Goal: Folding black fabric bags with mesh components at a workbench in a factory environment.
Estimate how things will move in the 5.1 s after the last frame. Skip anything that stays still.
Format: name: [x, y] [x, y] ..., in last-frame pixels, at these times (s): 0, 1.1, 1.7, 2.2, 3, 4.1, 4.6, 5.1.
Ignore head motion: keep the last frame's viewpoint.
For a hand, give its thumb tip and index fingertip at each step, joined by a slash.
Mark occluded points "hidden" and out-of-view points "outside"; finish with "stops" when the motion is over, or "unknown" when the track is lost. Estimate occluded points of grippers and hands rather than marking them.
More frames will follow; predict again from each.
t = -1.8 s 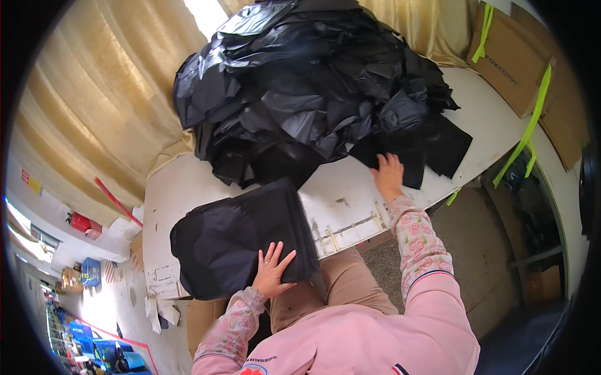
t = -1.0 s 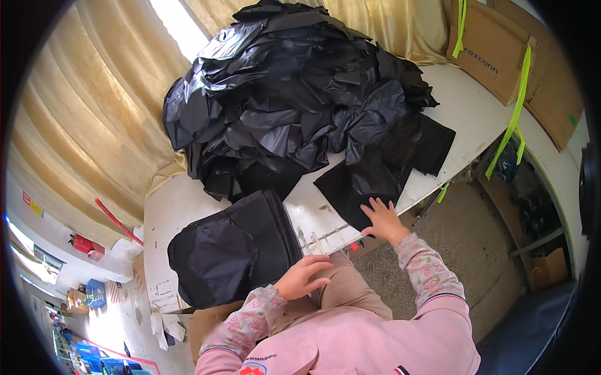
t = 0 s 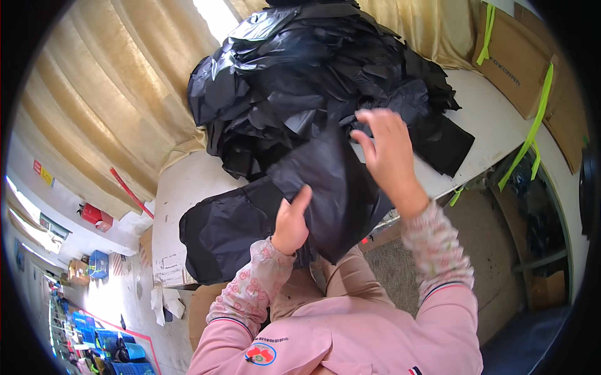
black fabric bag with mesh panels: [329, 195] [339, 228] [328, 232] [304, 229] [326, 165] [288, 216] [287, 203] [242, 229]
left hand: [308, 191]/[316, 175] [316, 241]/[328, 235] [316, 210]/[335, 198] [267, 191]/[279, 184] [321, 248]/[330, 238] [213, 213]/[249, 205] [190, 197]/[192, 195] [200, 221]/[190, 210]
right hand: [359, 139]/[363, 121] [375, 152]/[378, 146] [331, 209]/[329, 194] [354, 223]/[363, 205] [424, 104]/[415, 101] [372, 191]/[377, 187] [370, 195]/[365, 178] [288, 221]/[294, 202]

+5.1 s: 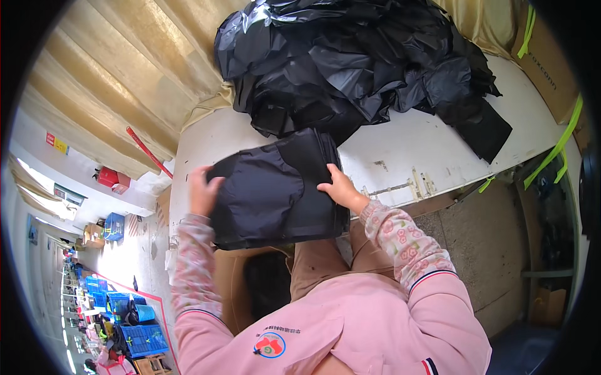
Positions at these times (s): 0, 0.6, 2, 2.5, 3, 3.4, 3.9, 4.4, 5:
black fabric bag with mesh panels: hidden hidden [452, 131] [427, 110] [411, 180] [407, 161] [370, 141] [418, 183] [393, 182]
black fabric bag with mesh panels: [480, 126] [480, 126] [479, 142] [468, 141] stops
left hand: [221, 182]/[211, 170] [337, 230]/[336, 200] [344, 206]/[345, 174] [416, 144]/[421, 100] [413, 148]/[413, 84] [383, 130]/[386, 115] [342, 108]/[343, 103] [380, 215]/[394, 193] [342, 147]/[367, 152]
right hand: [319, 186]/[326, 166] [316, 146]/[325, 149] [453, 148]/[452, 147] [449, 146]/[447, 123] [425, 138]/[422, 114] [398, 128]/[403, 100] [385, 161]/[386, 159] [445, 105]/[443, 103] [435, 118]/[437, 113]

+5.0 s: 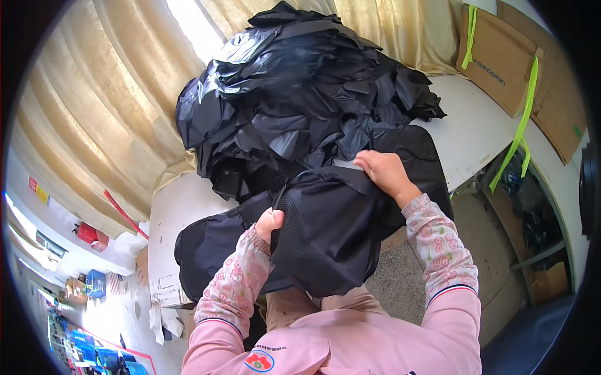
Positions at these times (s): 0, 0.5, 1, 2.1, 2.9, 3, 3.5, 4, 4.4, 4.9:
black fabric bag with mesh panels: [329, 230] [280, 212] [224, 243] [250, 192] [236, 225] [220, 229] [213, 252] [221, 256] stops
black fabric bag with mesh panels: [418, 164] [418, 164] [418, 164] [418, 164] [418, 164] [418, 164] [418, 164] [418, 164] [418, 164] [397, 170]
left hand: [276, 209]/[299, 209] [296, 179]/[299, 171] [288, 188]/[293, 187] [328, 257]/[336, 244] [178, 225]/[188, 218] [156, 225]/[165, 218] [260, 267]/[250, 244] [295, 290]/[292, 259] [291, 287]/[285, 255] [293, 283]/[285, 251]
right hand: [364, 162]/[366, 158] [325, 200]/[330, 180] [343, 215]/[341, 206] [377, 71]/[363, 72] [354, 176]/[353, 172] [331, 183]/[330, 174] [283, 238]/[294, 226] [276, 165]/[279, 171] [368, 214]/[368, 195] [427, 204]/[422, 198]

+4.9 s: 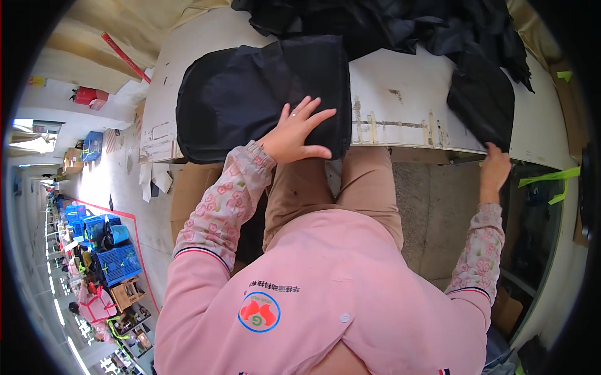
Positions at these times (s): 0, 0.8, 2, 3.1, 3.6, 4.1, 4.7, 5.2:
black fabric bag with mesh panels: [482, 98] [421, 48] [426, 46] [556, 112] hidden hidden hidden [262, 25]
left hand: [326, 159]/[332, 112] [405, 61]/outside [378, 36]/[373, 12] [347, 28]/[398, 53] [307, 5]/[340, 19] [319, 29]/[310, 42] [327, 123]/[369, 127] [267, 82]/[293, 66]
right hand: [493, 154]/[491, 144] [477, 44]/[456, 26] [472, 36]/[467, 32] [464, 62]/[471, 39] [434, 106]/[452, 84] [461, 80]/[478, 82] unknown

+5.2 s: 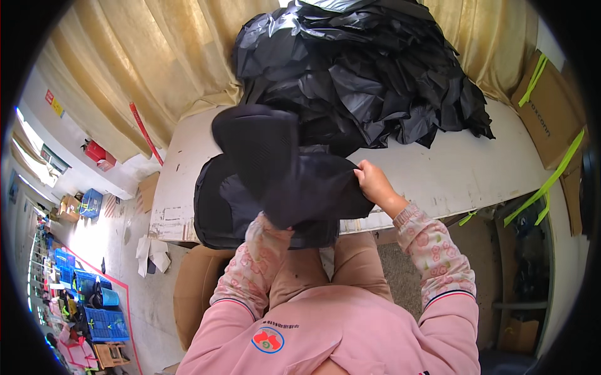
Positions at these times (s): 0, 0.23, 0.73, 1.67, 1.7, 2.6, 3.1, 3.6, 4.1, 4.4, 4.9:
black fabric bag with mesh panels: [286, 169] [304, 164] [306, 189] [276, 157] [274, 156] [259, 176] [253, 171] [248, 103] [249, 79] [263, 94] [263, 124]
left hand: [276, 192]/[293, 179] [269, 189]/[278, 175] [192, 184]/[237, 176] [173, 164]/[182, 163] [173, 164]/[183, 163] [200, 189]/[209, 183] [204, 186]/[226, 182] [230, 218]/[248, 169] [270, 123]/[257, 108] [259, 136]/[254, 125] [208, 167]/[193, 151]
right hand: [355, 168]/[361, 169] [364, 139]/[363, 144] [400, 141]/[394, 143] [356, 123]/[349, 117] [356, 119]/[349, 113] [322, 178]/[315, 184] [301, 139]/[289, 144] [265, 33]/[267, 39] [254, 14]/[256, 21] [316, 29]/[313, 30] [292, 25]/[291, 26]

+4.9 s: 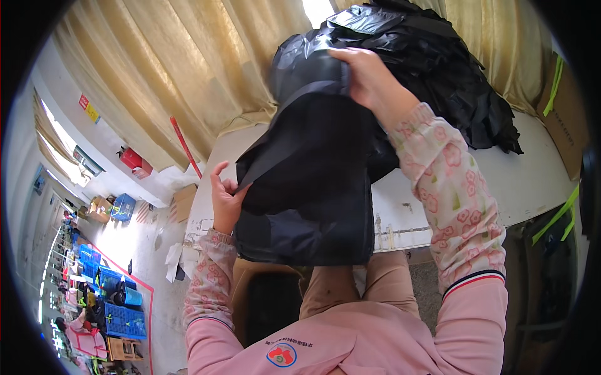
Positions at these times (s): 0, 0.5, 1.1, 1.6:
black fabric bag with mesh panels: [305, 145] [292, 158] [303, 217] [298, 222]
stack of flattened black fabric bags: [302, 238] [302, 238] [302, 238] [261, 216]
left hand: [251, 183]/[237, 168] [217, 212]/[217, 202] [284, 272]/[287, 273] [311, 249]/[323, 246]
right hand: [331, 52]/[329, 53] [343, 136]/[335, 121] [371, 206]/[381, 191] [323, 194]/[332, 176]

